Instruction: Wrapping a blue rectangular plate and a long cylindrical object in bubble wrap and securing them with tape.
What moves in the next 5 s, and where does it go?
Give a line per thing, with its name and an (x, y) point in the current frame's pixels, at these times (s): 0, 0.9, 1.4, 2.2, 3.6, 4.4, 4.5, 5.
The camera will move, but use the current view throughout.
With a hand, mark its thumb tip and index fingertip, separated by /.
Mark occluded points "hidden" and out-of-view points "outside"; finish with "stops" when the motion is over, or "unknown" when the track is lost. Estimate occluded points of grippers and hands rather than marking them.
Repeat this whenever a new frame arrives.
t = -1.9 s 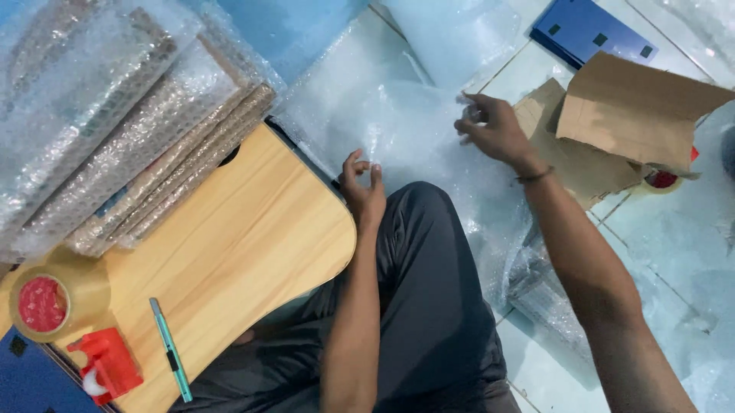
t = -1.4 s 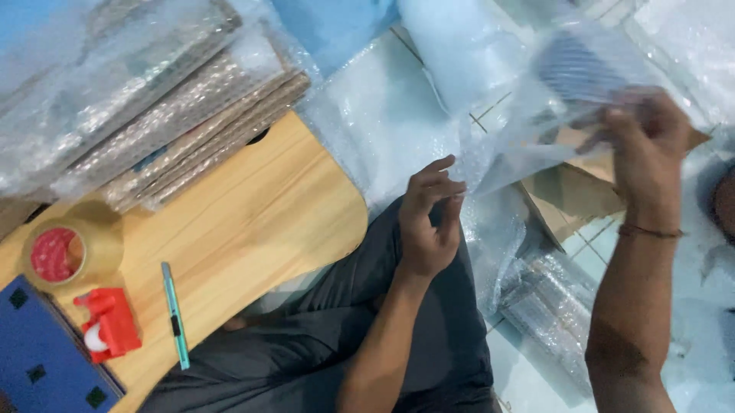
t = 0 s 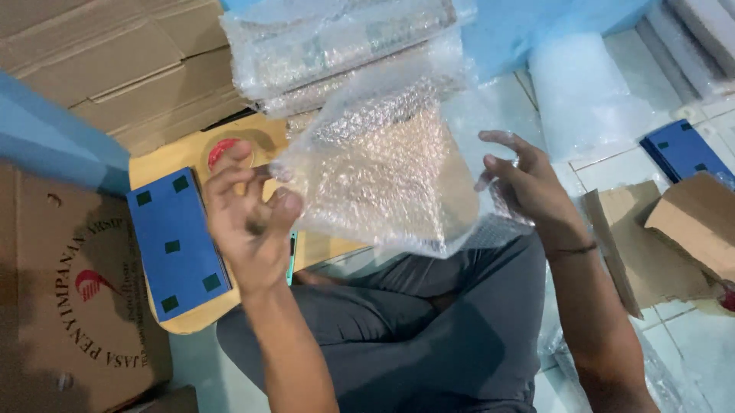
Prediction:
clear bubble wrap sheet: (385, 172) (393, 192) (391, 193) (401, 188) (420, 283) (395, 192) (395, 186) (386, 190)
left hand: (296, 191)/(252, 171) (400, 222)/(395, 193) (391, 216)/(392, 188) (432, 269)/(400, 191) (340, 257)/(336, 239) (309, 171)/(278, 150) (316, 176)/(290, 166) (396, 226)/(379, 201)
right hand: (486, 159)/(483, 138) (463, 158)/(493, 125) (387, 212)/(390, 173) (461, 214)/(472, 188) (464, 274)/(470, 258) (452, 149)/(489, 109) (457, 147)/(488, 109) (419, 193)/(445, 149)

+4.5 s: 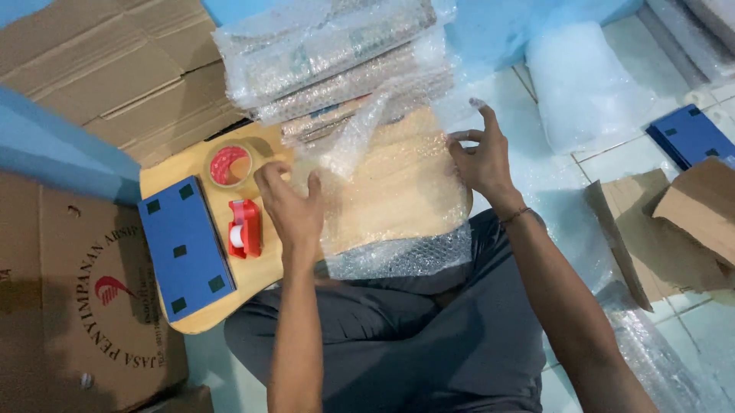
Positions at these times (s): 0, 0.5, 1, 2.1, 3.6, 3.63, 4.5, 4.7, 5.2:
clear bubble wrap sheet: (393, 184) (384, 188) (391, 187) (386, 182) (384, 188) (383, 189) (388, 190) (374, 188) (379, 189)
left hand: (315, 178)/(288, 169) (395, 223)/(378, 200) (396, 227)/(374, 188) (347, 168)/(341, 166) (390, 217)/(375, 180) (390, 217)/(375, 179) (386, 203)/(370, 166) (384, 174)/(373, 133) (375, 172)/(361, 136)
right hand: (453, 141)/(482, 102) (417, 189)/(439, 145) (394, 218)/(399, 195) (390, 225)/(397, 191) (389, 223)/(393, 186) (388, 222)/(393, 186) (393, 212)/(395, 180) (384, 212)/(388, 181) (380, 210)/(388, 178)

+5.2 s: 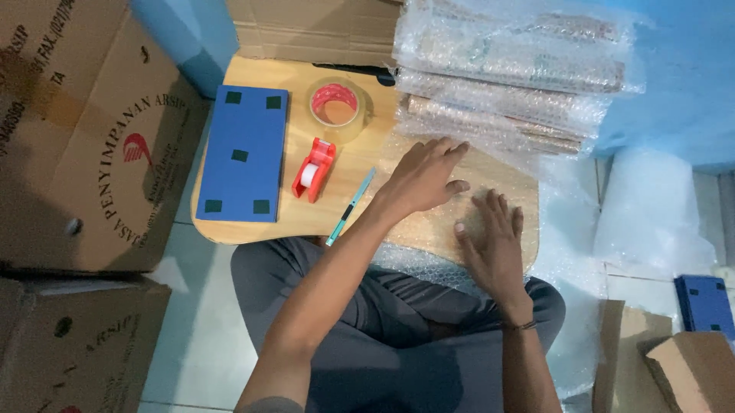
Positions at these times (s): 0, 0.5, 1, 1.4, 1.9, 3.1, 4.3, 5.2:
clear bubble wrap sheet: (459, 204) (473, 210) (471, 214) (462, 204) (463, 219) (470, 217) (468, 216) (458, 214)
blue rectangular plate with dark pads: (241, 155) (241, 155) (241, 155) (241, 155) (241, 155) (248, 146) (461, 233) (468, 226)
left hand: (464, 187)/(469, 147) (453, 191)/(463, 131) (416, 220)/(426, 166) (403, 220)/(411, 178) (294, 191)/(253, 156) (269, 186)/(223, 153) (419, 268)/(456, 225) (408, 304)/(436, 239)
right hand: (455, 226)/(473, 200) (488, 197)/(517, 158) (474, 184)/(508, 152) (475, 177)/(494, 160) (496, 212)/(504, 207) (497, 189)/(506, 160) (497, 170)/(500, 150) (471, 297)/(472, 274)

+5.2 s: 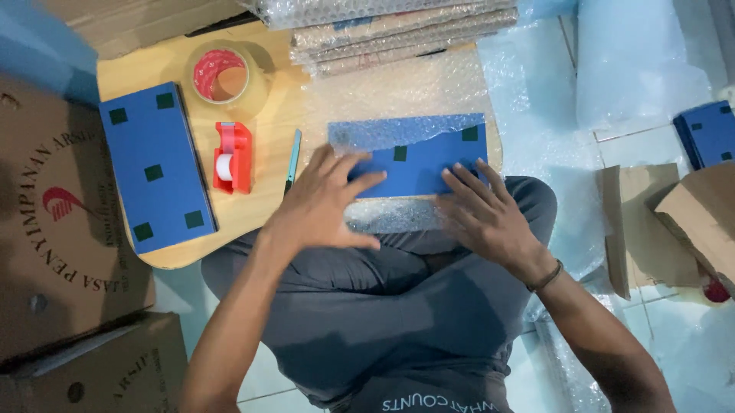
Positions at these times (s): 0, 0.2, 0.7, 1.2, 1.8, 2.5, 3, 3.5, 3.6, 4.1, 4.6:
clear bubble wrap sheet: (400, 140) (401, 137) (401, 124) stops
left hand: (377, 254)/(385, 176) (365, 230)/(372, 196) (348, 180)/(348, 171) (351, 179)/(354, 180) (345, 178)/(355, 174) (462, 194)/(459, 190) (457, 201)/(459, 191) (453, 198)/(458, 191) (454, 199)/(458, 193) (459, 207)/(460, 191) (461, 212)/(465, 192)
right hand: (443, 220)/(436, 198) (454, 211)/(452, 198) (471, 174)/(472, 153) (496, 179)/(489, 144) (495, 180)/(488, 173) (498, 161)/(485, 152) (489, 181)/(483, 175) (490, 179)/(485, 177) (494, 172)/(490, 173) (495, 159)/(490, 166) (497, 158)/(487, 169)

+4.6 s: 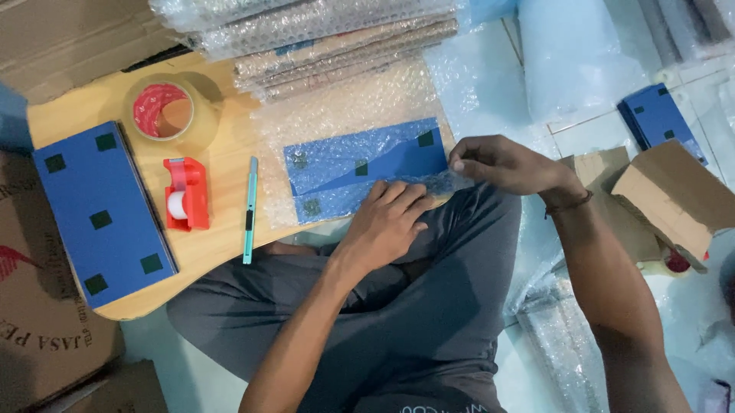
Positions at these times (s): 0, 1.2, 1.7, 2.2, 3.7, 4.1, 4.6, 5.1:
red tape dispenser: (186, 194) (186, 194) (186, 194) (186, 194) (186, 194) (246, 228) (353, 269) (361, 277)
left hand: (431, 220)/(433, 199) (425, 225)/(429, 200) (432, 222)/(432, 203) (432, 222)/(431, 202) (237, 193)/(169, 180) (261, 241)/(228, 216) (343, 284)/(356, 256) (345, 292)/(358, 261)
right hand: (459, 163)/(452, 174) (527, 208)/(527, 203) (515, 244)/(517, 241) (551, 234)/(543, 225) (387, 216)/(391, 172) (368, 243)/(366, 211) (376, 276)/(369, 265) (397, 284)/(398, 281)

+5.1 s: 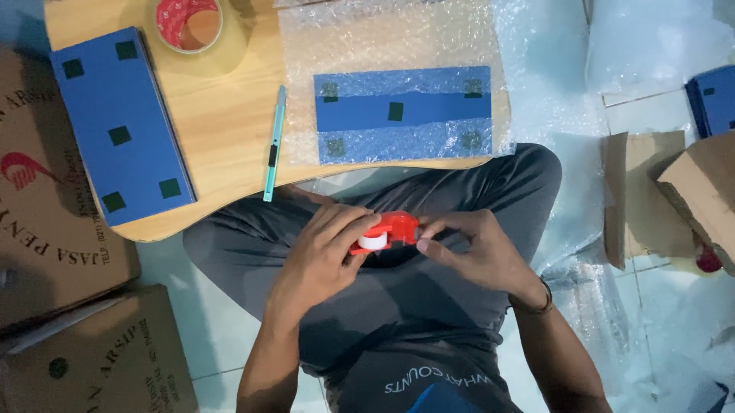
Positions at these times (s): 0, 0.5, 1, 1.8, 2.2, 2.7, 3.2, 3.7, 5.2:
red tape dispenser: (382, 233) (387, 238) (387, 241) (312, 232) (205, 146) (228, 136) stops
small piece of clear tape: hidden (432, 240) (429, 241) (456, 231) (432, 222) (408, 226) (399, 186) (422, 119) (413, 122)
left hand: (363, 246)/(382, 216) (368, 250)/(387, 219) (370, 255)/(387, 223) (318, 249)/(301, 214) (233, 151)/(186, 139) (408, 228)/(410, 210) (394, 175)/(401, 188) (421, 115)/(417, 123) (399, 118)/(411, 119)
right hand: (422, 244)/(423, 242) (439, 243)/(439, 243) (431, 243)/(438, 245) (467, 240)/(458, 236) (430, 240)/(429, 231) (409, 242)/(404, 235) (442, 202)/(447, 178) (428, 121)/(435, 113) (416, 132)/(438, 94)

